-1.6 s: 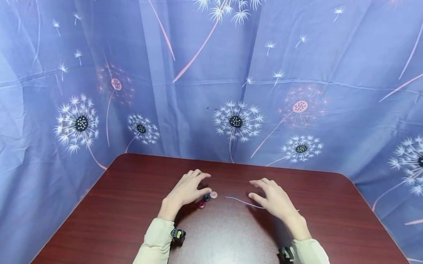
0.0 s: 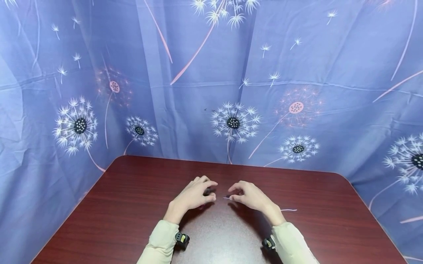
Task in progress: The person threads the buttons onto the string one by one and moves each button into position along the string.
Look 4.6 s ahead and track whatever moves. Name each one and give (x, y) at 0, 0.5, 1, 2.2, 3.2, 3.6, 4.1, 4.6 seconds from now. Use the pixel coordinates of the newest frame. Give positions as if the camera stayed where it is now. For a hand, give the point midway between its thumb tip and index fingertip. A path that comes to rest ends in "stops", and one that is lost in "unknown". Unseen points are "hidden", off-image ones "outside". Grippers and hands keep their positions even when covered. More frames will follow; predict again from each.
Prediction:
thin lilac string: (227, 198) (227, 198) (227, 198) (227, 198) (227, 195) (228, 193) (229, 192) (229, 189)

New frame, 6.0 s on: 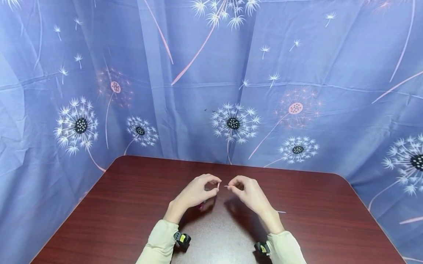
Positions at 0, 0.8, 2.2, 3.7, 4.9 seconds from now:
thin lilac string: (227, 186) (225, 186) (226, 187) (234, 203) (236, 204)

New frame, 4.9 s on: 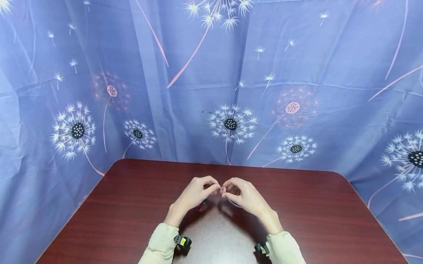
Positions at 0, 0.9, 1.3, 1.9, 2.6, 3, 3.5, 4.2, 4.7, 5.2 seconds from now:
thin lilac string: (235, 205) (236, 204) (237, 205) (235, 204) (222, 191) (224, 192) (227, 196) (230, 198) (233, 199) (235, 198)
pale pink button: (223, 190) (224, 191) (225, 192) (226, 194) (229, 196) (230, 198) (233, 202) (239, 205) (242, 206) (244, 206)
left hand: (222, 187) (221, 187) (221, 188) (218, 185) (217, 183) stops
right hand: (225, 192) (225, 192) (227, 193) (227, 195) (230, 198) (232, 200) (236, 204) (242, 206) (245, 207) (247, 207)

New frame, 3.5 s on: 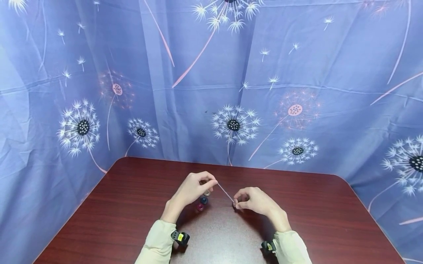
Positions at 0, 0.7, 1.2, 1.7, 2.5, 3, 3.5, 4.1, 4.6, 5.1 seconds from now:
thin lilac string: (229, 196) (232, 198) (235, 198) (237, 198) (239, 203) (240, 203) (239, 204) (234, 206) stops
pale pink button: (235, 202) (241, 205) (244, 206) (246, 205) stops
left hand: (219, 183) (219, 182) (219, 182) (218, 181) (221, 185) (222, 186) (224, 188) (226, 190) (224, 188) (223, 187)
right hand: (238, 204) (243, 206) (247, 207) (248, 208) (248, 201) (239, 190) (231, 189) stops

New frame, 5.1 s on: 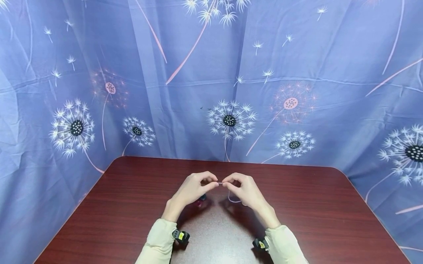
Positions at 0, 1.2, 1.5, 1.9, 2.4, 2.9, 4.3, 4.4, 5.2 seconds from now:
olive-brown button: (205, 190) (205, 190) (205, 190) (205, 190) (205, 190) (205, 190) (206, 191) (206, 190) (210, 182)
left hand: (220, 183) (214, 183) (215, 186) (212, 187) (210, 189) (210, 190) (210, 192) (211, 191) (215, 183)

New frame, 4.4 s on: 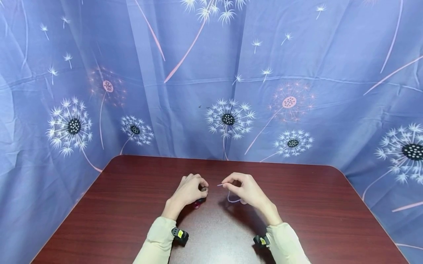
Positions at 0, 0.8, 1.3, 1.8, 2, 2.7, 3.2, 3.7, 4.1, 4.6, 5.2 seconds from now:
olive-brown button: (205, 189) (209, 181) (212, 178) (215, 176) (215, 177) (217, 178) (218, 179) stops
left hand: (209, 190) (214, 181) (216, 178) (219, 177) (220, 178) (221, 179) (222, 180) stops

